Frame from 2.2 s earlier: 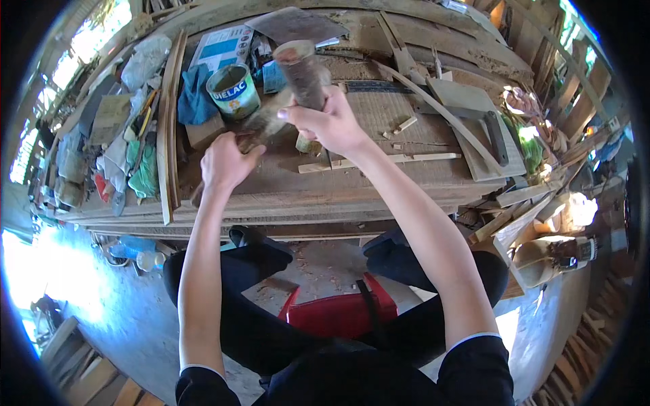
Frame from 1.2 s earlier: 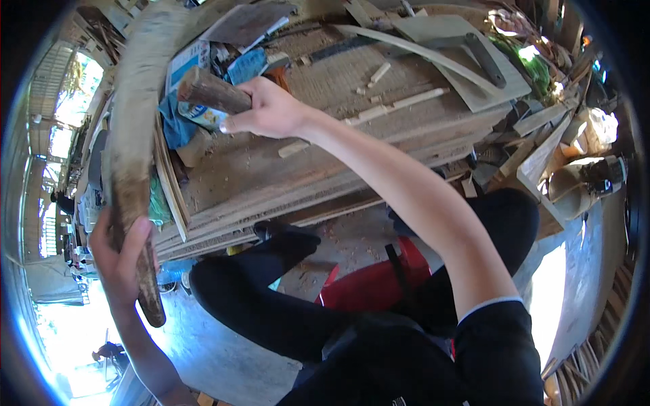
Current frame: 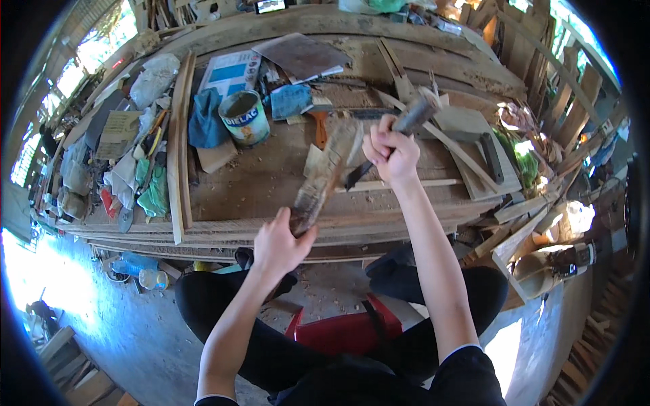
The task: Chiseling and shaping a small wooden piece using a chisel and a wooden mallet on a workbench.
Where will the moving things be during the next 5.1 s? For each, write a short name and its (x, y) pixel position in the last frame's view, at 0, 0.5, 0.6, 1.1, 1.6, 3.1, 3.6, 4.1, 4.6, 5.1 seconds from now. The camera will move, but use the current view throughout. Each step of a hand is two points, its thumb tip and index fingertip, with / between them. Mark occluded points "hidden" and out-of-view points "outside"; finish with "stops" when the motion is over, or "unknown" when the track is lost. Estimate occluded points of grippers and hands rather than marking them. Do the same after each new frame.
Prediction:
wooden club mallet: (319, 185) (324, 187) (324, 186) (325, 185) (291, 155) (324, 132) (275, 159) (257, 169) stops
wooden-handled chisel: (391, 140) (369, 120) (381, 123) (399, 137) (375, 138) (414, 160) (408, 165) (407, 174) (414, 158) (467, 224)
thin notched wooden strip: (384, 185) (384, 185) (384, 185) (384, 185) (384, 185) (384, 185) (384, 185) (377, 186) (376, 177) (397, 173)
left hand: (313, 228)/(290, 223) (318, 230)/(293, 221) (317, 230)/(291, 221) (316, 234)/(291, 226) (302, 205)/(279, 199) (334, 208)/(312, 185) (277, 189)/(261, 172) (327, 193)/(317, 190) (328, 192)/(320, 186) (344, 182)/(344, 179)
right hand: (379, 136)/(389, 141) (351, 110)/(359, 122) (368, 105)/(377, 119) (372, 131)/(381, 141) (346, 140)/(356, 149) (401, 148)/(406, 160) (408, 151)/(408, 167) (424, 151)/(419, 168) (437, 134)/(430, 157) (489, 202)/(483, 219)

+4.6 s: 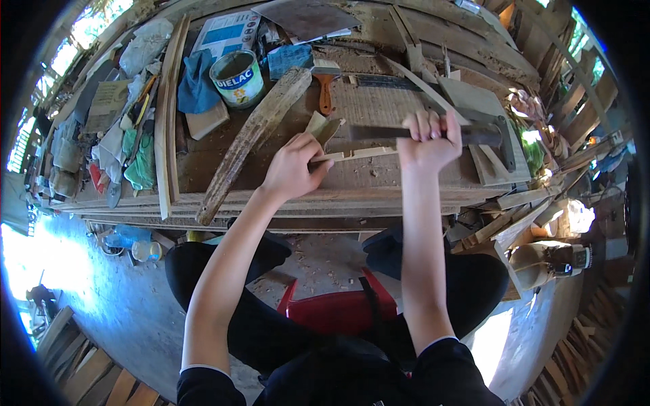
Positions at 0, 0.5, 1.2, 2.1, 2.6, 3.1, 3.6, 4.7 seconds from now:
wooden-handled chisel: (427, 133) (476, 210) (474, 209) (483, 215) (481, 213) (473, 225) (485, 213) (484, 214)
thin notched wooden strip: (386, 150) (414, 149) (409, 131) (439, 195) (453, 199) (461, 207) (466, 203) (443, 194)
left hand: (329, 162)/(320, 155) (347, 152)/(347, 149) (343, 148)/(340, 148) (350, 166)/(342, 171) (382, 209)/(382, 199) (368, 199)/(363, 196) (379, 213)/(385, 191) (373, 201)/(372, 187)
right hand: (454, 111)/(445, 134) (501, 190)/(493, 208) (497, 193)/(492, 212) (472, 193)/(464, 186) (468, 196)/(466, 189) (447, 202)/(458, 195) (472, 196)/(471, 200) (477, 191)/(470, 200)

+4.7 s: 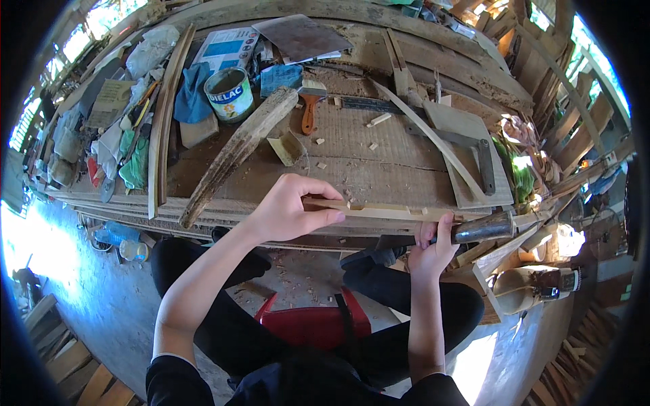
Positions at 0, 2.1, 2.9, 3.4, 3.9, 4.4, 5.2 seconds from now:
wooden club mallet: (236, 151) (236, 151) (236, 151) (236, 151) (236, 151) (207, 180) (200, 122)
wooden-handled chisel: (454, 234) (346, 130) (303, 107) (302, 118) (288, 121) (285, 127) (281, 127)
thin notched wooden strip: (406, 213) (365, 166) (374, 167) (362, 156) stops
left hand: (338, 218)/(340, 205) (321, 175)/(314, 177) (308, 176)/(303, 170) (308, 178)/(302, 171) (308, 176)/(301, 162) (261, 140)/(242, 123) (170, 208)/(142, 147)
right hand: (447, 212)/(440, 221) (339, 115)/(346, 114) (276, 119)/(281, 120) (270, 128)/(282, 134) (262, 136)/(271, 138) (262, 141)/(268, 139) (261, 144)/(270, 146)

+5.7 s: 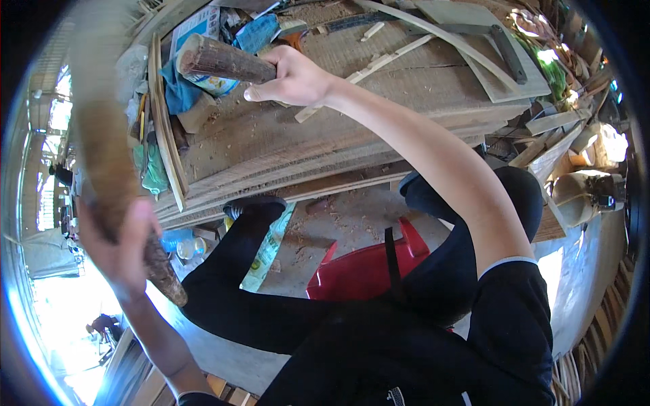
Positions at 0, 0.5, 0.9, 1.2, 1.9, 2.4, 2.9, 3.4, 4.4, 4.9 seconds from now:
wooden club mallet: (104, 142) (48, 249) (73, 210) (95, 175) (142, 165) (153, 150) (236, 107) stops
wooden-handled chisel: (259, 71) (235, 81) (233, 84) (237, 82) (238, 85) (234, 80) (234, 83) (232, 129) (261, 150) (291, 26)
thin notched wooden strip: (364, 72) (364, 72) (364, 72) (364, 72) (364, 72) (364, 72) (364, 72) (350, 76) (353, 74) (355, 72)
left hand: (132, 215)/(116, 186) (96, 258)/(98, 233) (126, 234)/(119, 204) (142, 237)/(132, 208) (179, 226)/(167, 200) (178, 170)/(163, 166) (140, 59)/(163, 43) (130, 139)/(144, 162) (187, 207)/(201, 216) outside
right hand: (246, 98)/(255, 93) (224, 109)/(226, 99) (230, 112)/(231, 103) (236, 111)/(241, 103) (235, 113)/(241, 106) (234, 107)/(241, 100) (236, 112)/(247, 94) (331, 42)/(335, 29) (337, 42)/(334, 35) (342, 43)/(335, 36)

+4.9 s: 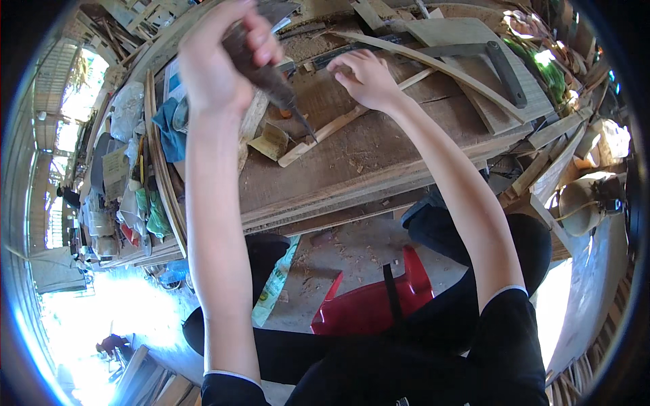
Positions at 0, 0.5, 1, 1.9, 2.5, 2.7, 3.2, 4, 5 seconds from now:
wooden club mallet: (249, 130) (249, 130) (180, 144) (44, 207) (222, 178) (235, 177) (223, 186) stops
wooden-handled chisel: (276, 86) (286, 78) (265, 93) (268, 82) (333, 68) (357, 67) (355, 79) (360, 99) (344, 90)
thin notched wooden strip: (355, 113) (366, 113) (366, 113) (366, 113) (366, 113) (366, 113) (335, 125) stops
left hand: outside/(245, 27) (229, 118)/(214, 113) (189, 120)/(178, 117) (103, 92)/(112, 68) (247, 189)/(226, 175) (250, 186)/(227, 179) (287, 166)/(277, 163) (292, 164)/(282, 168) (293, 155)/(284, 159)
right hand: (342, 80)/(334, 71) (259, 114)/(270, 111) (253, 123)/(260, 118) (264, 122)/(275, 113) (312, 86)/(327, 84) (337, 79)/(354, 82) (333, 95)/(354, 97) (369, 80)/(379, 89) (389, 59)/(374, 57)

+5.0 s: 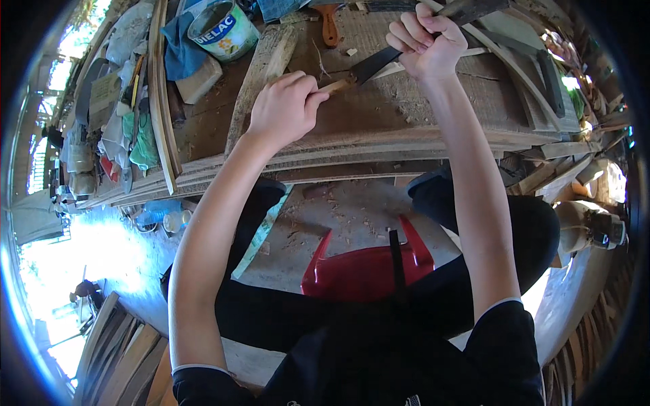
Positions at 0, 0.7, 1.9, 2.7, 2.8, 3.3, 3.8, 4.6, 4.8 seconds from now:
wooden-handled chisel: (421, 37) (437, 32) (500, 42) (451, 66) (459, 59) (460, 80) stops
thin notched wooden strip: (394, 68) (398, 66) (414, 59) (406, 64) (397, 69) (401, 61) (387, 66) (484, 120) (482, 122)
left hand: (322, 94)/(310, 97) (321, 102)/(307, 103) (323, 98)/(318, 94) (312, 94)/(308, 98) (304, 102)/(300, 104) (320, 141)/(317, 136) (302, 154)/(301, 150) (346, 177)/(341, 185) (359, 179)/(347, 187)
right hand: (462, 27)/(454, 19) (423, 33)/(432, 44) (474, 16)/(482, 40) (433, 63)/(451, 57) (432, 51)/(454, 39) (338, 134)/(337, 115) (334, 137)/(340, 130) (424, 91)/(429, 144) (431, 89)/(433, 142)

